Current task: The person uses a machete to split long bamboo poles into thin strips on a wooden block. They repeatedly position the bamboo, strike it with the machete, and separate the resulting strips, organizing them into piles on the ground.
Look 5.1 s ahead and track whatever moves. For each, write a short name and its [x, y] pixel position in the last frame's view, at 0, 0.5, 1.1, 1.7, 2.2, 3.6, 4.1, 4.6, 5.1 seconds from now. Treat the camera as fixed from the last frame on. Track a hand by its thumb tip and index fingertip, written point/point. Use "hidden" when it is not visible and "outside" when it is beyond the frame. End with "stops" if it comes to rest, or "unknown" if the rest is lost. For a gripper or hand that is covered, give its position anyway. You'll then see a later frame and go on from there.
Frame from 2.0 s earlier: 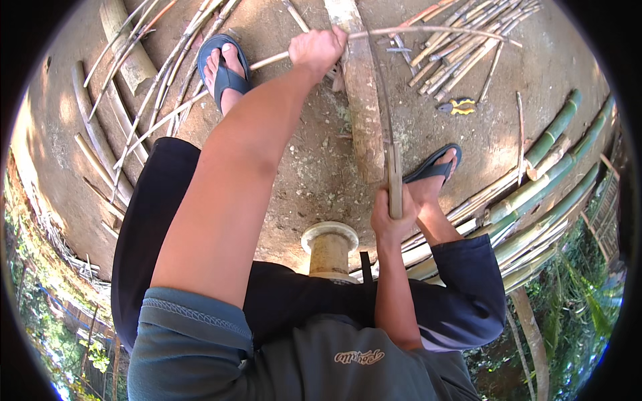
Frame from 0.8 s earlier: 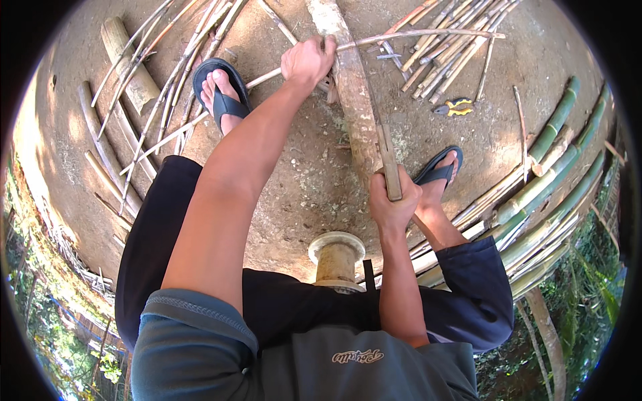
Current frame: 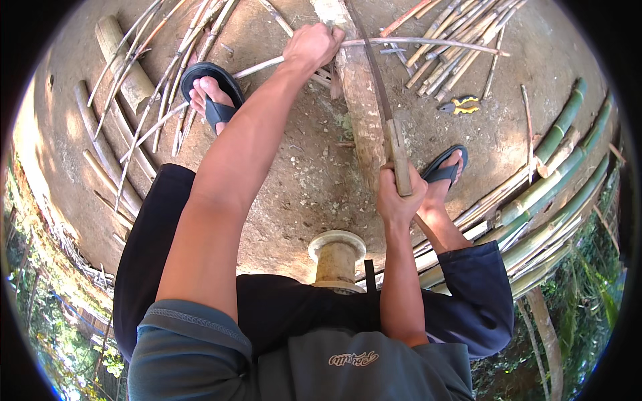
hand saw with wooden handle: [386, 105] [384, 101] [383, 108] [380, 109] [381, 96] [378, 93] [380, 116] [380, 116] [371, 73]
right hand: [389, 166]/[388, 168] [387, 162]/[388, 163] [386, 171]/[387, 175] [381, 166]/[383, 171] [384, 163]/[383, 164] [381, 157]/[381, 160] [381, 168]/[382, 171] [382, 170]/[382, 170] [374, 129]/[375, 131]

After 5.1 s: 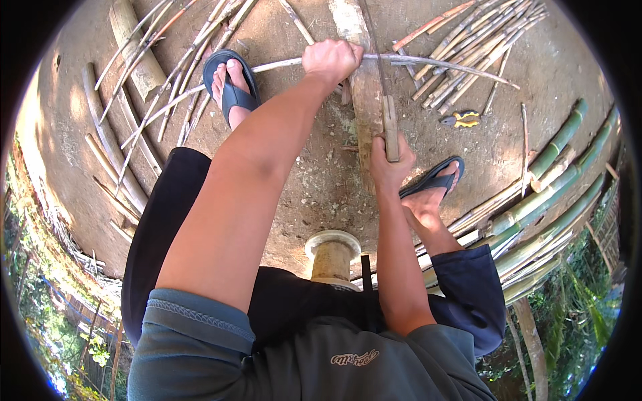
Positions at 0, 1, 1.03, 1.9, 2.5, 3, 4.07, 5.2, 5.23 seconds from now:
hand saw with wooden handle: [383, 85] [522, 159] [522, 159] [502, 145] [526, 175] [396, 126] [389, 131] [388, 132] [388, 125]
right hand: [380, 137]/[381, 139] [477, 124]/[501, 121] [472, 108]/[496, 100] [465, 163]/[481, 160] [469, 200]/[475, 199] [395, 172]/[394, 178] [386, 182]/[387, 184] [382, 176]/[383, 180] [382, 173]/[384, 177]

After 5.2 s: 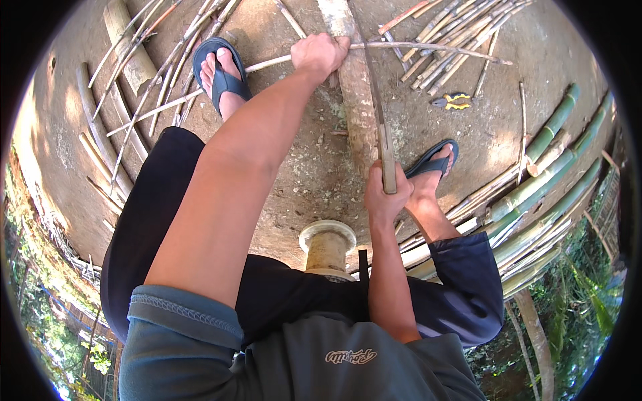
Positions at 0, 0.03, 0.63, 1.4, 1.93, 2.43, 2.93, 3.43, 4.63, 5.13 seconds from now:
hand saw with wooden handle: [379, 110] [378, 103] [379, 121] [426, 100] [497, 176] stops
long thin bamboo stick: [294, 57] [294, 58] [295, 56] [291, 56] [284, 5] outside outside outside outside outside
short bamboo piece: hidden hidden hidden hidden hidden hidden [565, 317] [551, 272] [517, 125] [473, 52]
left hand: [343, 38]/[327, 52] [342, 37]/[326, 52] [345, 37]/[328, 53] [343, 37]/[325, 53] outside unknown
right hand: [375, 157]/[377, 161] [375, 153]/[377, 158] [375, 172]/[376, 174] [413, 146]/[413, 146] [519, 140]/[545, 149] unknown

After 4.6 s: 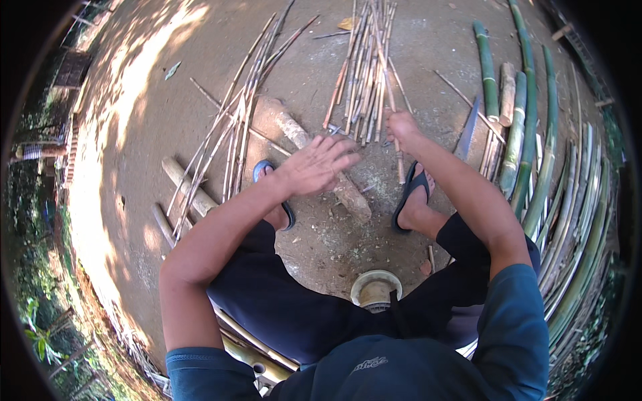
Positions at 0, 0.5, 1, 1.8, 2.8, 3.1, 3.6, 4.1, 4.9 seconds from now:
long thin bamboo stick: [213, 155] [213, 155] [213, 155] [213, 155] [213, 155] [190, 185] [103, 139] [88, 156] [125, 194]
short bamboo piece: [391, 105] [376, 92] [375, 97] [375, 97] hidden hidden hidden hidden hidden
long bamboo stick with dark nodes: hidden [240, 141] [237, 113] [141, 192] [110, 222] [107, 230] [121, 187] [126, 140] [132, 187]
left hand: [340, 177]/[354, 160] [243, 194]/[234, 188] [229, 197]/[228, 205] [63, 225]/[96, 196] [101, 225]/[115, 218] [99, 230]/[113, 222] [122, 183]/[136, 175] [180, 144]/[211, 132] [99, 198]/[96, 171]
right hand: [383, 109]/[384, 115] [369, 86]/[382, 86] [409, 136]/[419, 130] [383, 162]/[386, 162] [228, 137]/[220, 136] [244, 137]/[246, 130] [235, 123]/[231, 119] [292, 171]/[293, 147] [391, 167]/[379, 148]

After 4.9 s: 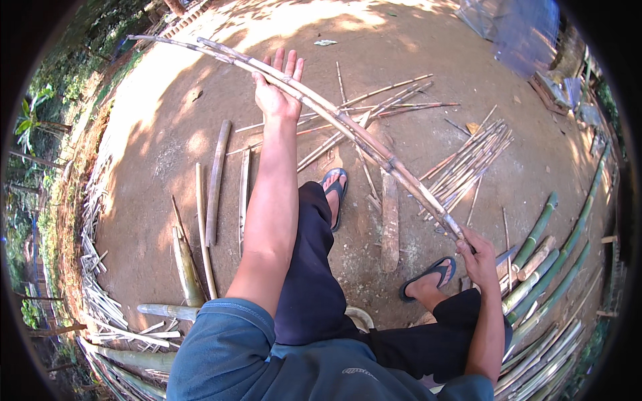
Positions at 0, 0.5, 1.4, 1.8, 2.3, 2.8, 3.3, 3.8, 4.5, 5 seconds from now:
long thin bamboo stick: [326, 105] [349, 120] [356, 122] [383, 123] [429, 172] [415, 179] [431, 138] [388, 156] [364, 154] [370, 154]
long bamboo stick with dark nodes: [306, 102] [322, 115] [329, 118] [355, 114] [375, 149] [392, 146] [360, 149] [358, 123] [374, 161] [380, 164]
left hand: [252, 75]/[268, 57] [253, 75]/[271, 65] [263, 76]/[280, 68] [327, 90]/[342, 86] [229, 83]/[247, 69] [306, 93]/[320, 93] [231, 101]/[245, 99] [264, 89]/[280, 78] [235, 101]/[251, 82] [232, 99]/[247, 78]
right hand: [459, 244]/[459, 229] [459, 247]/[458, 228] [462, 244]/[461, 231] [460, 233]/[460, 236] [526, 295]/[533, 299] [503, 266]/[517, 269] [496, 249]/[506, 241] [494, 215]/[496, 227] [484, 259]/[503, 253] [491, 258]/[497, 250]

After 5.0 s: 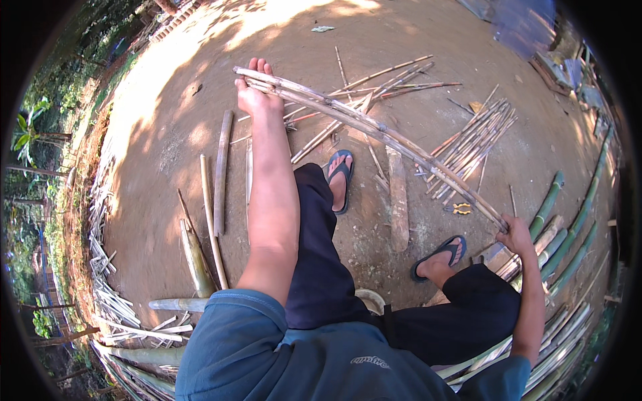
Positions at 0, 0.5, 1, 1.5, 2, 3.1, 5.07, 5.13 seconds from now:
hand saw with wooden handle: [490, 252] [490, 252] [490, 252] [490, 252] [490, 252] [498, 246] [426, 189] [428, 190]
long thin bamboo stick: [376, 125] [382, 129] [412, 144] [412, 156] [408, 161] [349, 178] [346, 187] [347, 187]
long bamboo stick with dark nodes: [386, 140] [392, 143] [429, 161] [452, 179] [443, 170] [387, 177] [380, 188] [381, 188]
left hand: [234, 85]/[248, 64] [230, 85]/[238, 68] [224, 80]/[241, 83] [205, 117]/[222, 109] [390, 136]/[397, 108] [362, 181]/[357, 177] [361, 187]/[362, 185] [362, 187]/[362, 185]
right hand: [501, 235]/[507, 227] [506, 235]/[508, 230] [516, 227]/[518, 221] [491, 206]/[508, 207] [431, 182]/[453, 180] [469, 271]/[481, 267] [420, 237]/[426, 238] [420, 238]/[426, 239]

